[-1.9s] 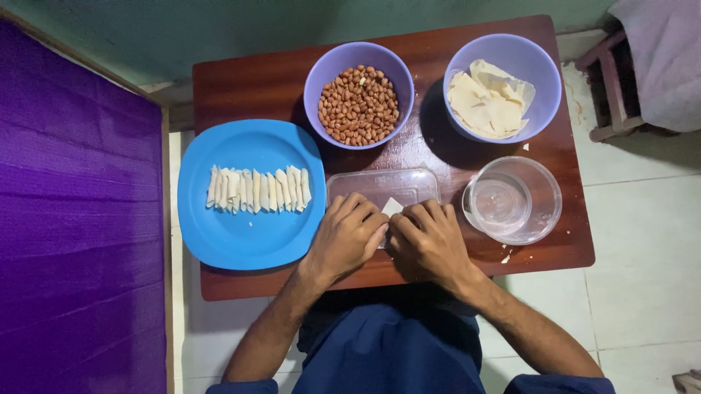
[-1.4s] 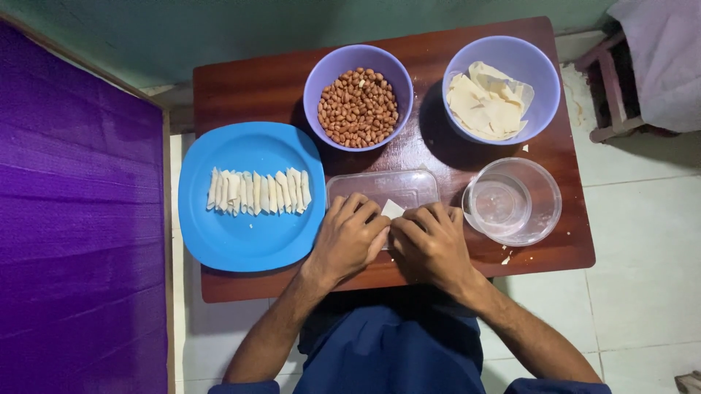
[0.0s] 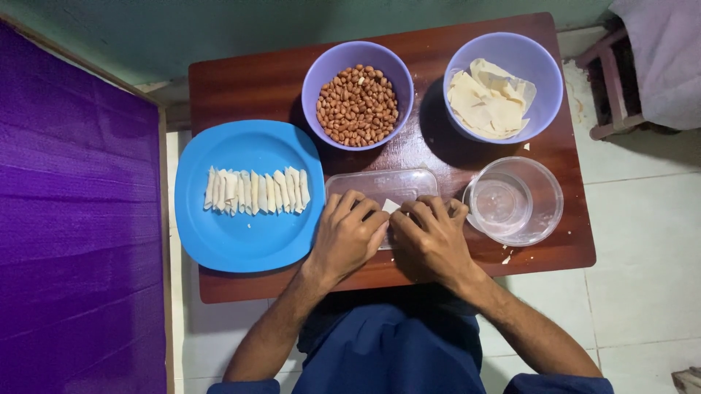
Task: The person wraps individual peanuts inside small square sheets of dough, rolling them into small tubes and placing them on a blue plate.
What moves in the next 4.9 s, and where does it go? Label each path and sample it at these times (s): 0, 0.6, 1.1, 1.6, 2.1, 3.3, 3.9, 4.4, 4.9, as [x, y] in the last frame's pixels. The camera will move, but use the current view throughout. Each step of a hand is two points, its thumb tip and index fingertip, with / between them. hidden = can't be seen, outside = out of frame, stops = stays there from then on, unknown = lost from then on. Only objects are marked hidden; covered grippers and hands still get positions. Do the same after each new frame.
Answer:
small dough sheet rolled into a tube: [390, 209] [389, 207] [388, 207] [389, 206] [388, 204] [386, 206] [383, 220] [378, 232] [370, 227]
left hand: [386, 221]/[385, 220] [388, 218]/[384, 217] [387, 217]/[383, 218] [386, 215]/[384, 215] [385, 215]/[384, 212] [383, 209]/[379, 210] [382, 240]/[387, 229] [385, 240]/[388, 224] [369, 230]/[379, 227]
right hand: [394, 225]/[391, 219] [396, 225]/[389, 216] [399, 223]/[394, 214] [399, 220]/[389, 212] [397, 220]/[390, 207] [396, 212]/[388, 206] [393, 221]/[402, 217] [393, 248]/[392, 228] [440, 223]/[454, 205]

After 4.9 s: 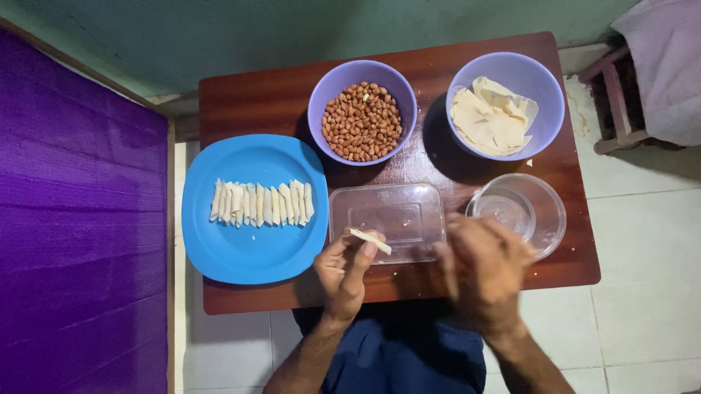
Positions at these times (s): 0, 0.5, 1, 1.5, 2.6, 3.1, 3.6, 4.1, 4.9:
small dough sheet rolled into a tube: [371, 241] [380, 243] [386, 243] [387, 245] [386, 242] [388, 252] [384, 248] [375, 256] [379, 262]
left hand: [371, 244]/[380, 241] [380, 246]/[390, 237] [387, 250]/[396, 237] [387, 251]/[397, 246] [387, 249]/[396, 240] [389, 254]/[396, 252] [388, 254]/[390, 251] [388, 264]/[386, 267] [393, 267]/[392, 260]
right hand: [442, 238]/[455, 220] [484, 236]/[498, 225] [418, 270]/[421, 280] [419, 266]/[420, 280] [413, 272]/[418, 280] [408, 261]/[392, 237] [387, 267]/[391, 242] [402, 269]/[383, 250] [402, 278]/[387, 253]

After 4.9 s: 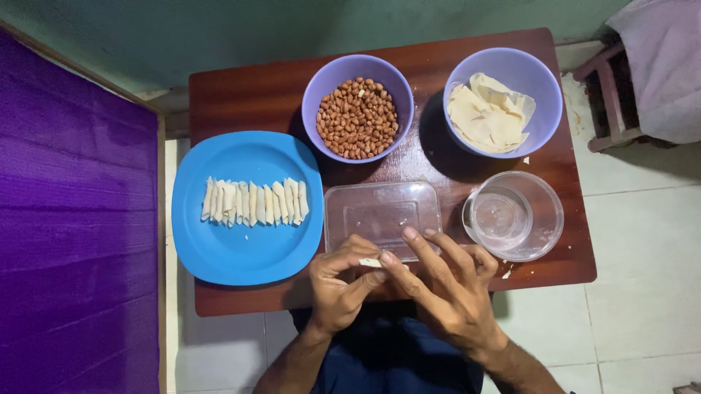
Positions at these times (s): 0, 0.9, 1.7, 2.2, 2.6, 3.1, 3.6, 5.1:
small dough sheet rolled into a tube: [377, 264] [388, 243] [386, 242] [383, 242] [377, 238] [381, 239] [375, 235] [379, 255]
left hand: [391, 269]/[390, 262] [397, 248]/[399, 246] [392, 251]/[396, 241] [389, 251]/[392, 240] [382, 245]/[385, 235] [388, 247]/[392, 240] [384, 245]/[386, 241] [386, 258]/[383, 247]
right hand: [400, 280]/[385, 255] [431, 253]/[426, 224] [416, 282]/[415, 264] [403, 268]/[413, 262] [385, 269]/[403, 259] [401, 257]/[417, 232] [389, 255]/[385, 232] [390, 260]/[391, 250]

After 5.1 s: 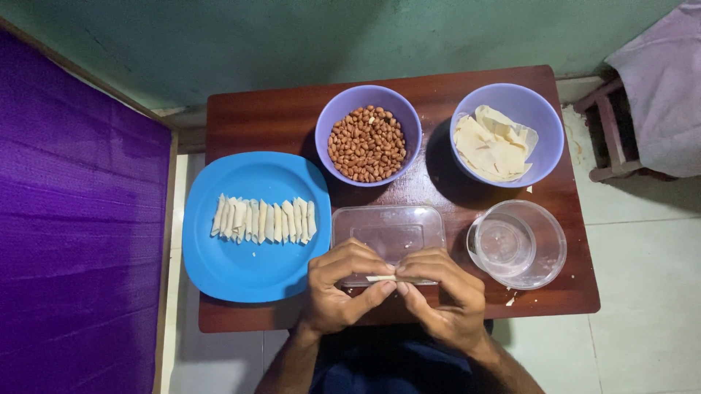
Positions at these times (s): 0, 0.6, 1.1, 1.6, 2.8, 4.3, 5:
small dough sheet rolled into a tube: [388, 278] [390, 275] [386, 273] [381, 273] [376, 272] [240, 226] [244, 223]
left hand: [394, 281]/[392, 271] [393, 274]/[390, 268] [390, 272]/[380, 256] [385, 275]/[373, 253] [373, 274]/[369, 264] [237, 247]/[226, 245] [249, 243]/[236, 239]
right hand: [399, 283]/[400, 274] [398, 276]/[398, 267] [398, 274]/[398, 268] [392, 276]/[394, 270] [383, 277]/[390, 254] [247, 219]/[242, 210] [244, 207]/[239, 204]

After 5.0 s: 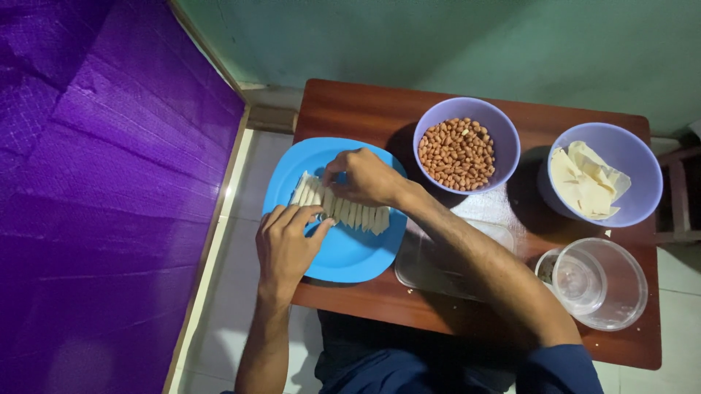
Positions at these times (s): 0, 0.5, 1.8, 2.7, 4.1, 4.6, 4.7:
small dough sheet rolled into a tube: [328, 201] [324, 207] [475, 259] [476, 253] stops
left hand: [328, 221]/[319, 214] [324, 221]/[315, 215] [475, 274]/[476, 266] [471, 265]/[470, 265] stops
right hand: [330, 187]/[324, 183] [326, 209]/[331, 198] [475, 269]/[472, 249] [488, 261]/[481, 258] [476, 272]/[474, 266] [481, 273]/[475, 266] [482, 273]/[476, 266]

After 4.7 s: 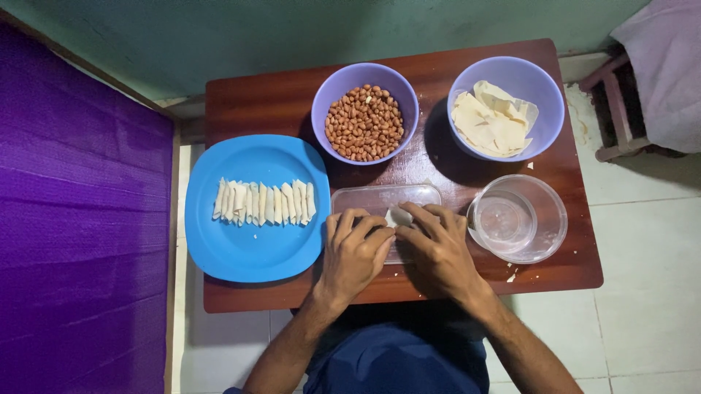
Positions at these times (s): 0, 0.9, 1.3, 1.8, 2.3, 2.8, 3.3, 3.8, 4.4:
small dough sheet rolled into a tube: [396, 220] [400, 217] [399, 217] [399, 217] [398, 214] [394, 213] [392, 210] stops
left hand: [392, 235]/[391, 235] [393, 231]/[393, 231] [392, 230]/[392, 233] [394, 226]/[392, 229] [393, 232]/[392, 226] [390, 226]/[388, 226] [386, 224]/[386, 224] [386, 221]/[386, 219] [383, 219]/[385, 215]
right hand: [404, 238]/[395, 233] [403, 239]/[398, 233] [409, 233]/[400, 232] [408, 236]/[403, 233] [403, 235]/[399, 227] [400, 231]/[396, 226] [399, 229]/[391, 222] [399, 225]/[389, 218] [400, 223]/[389, 215]

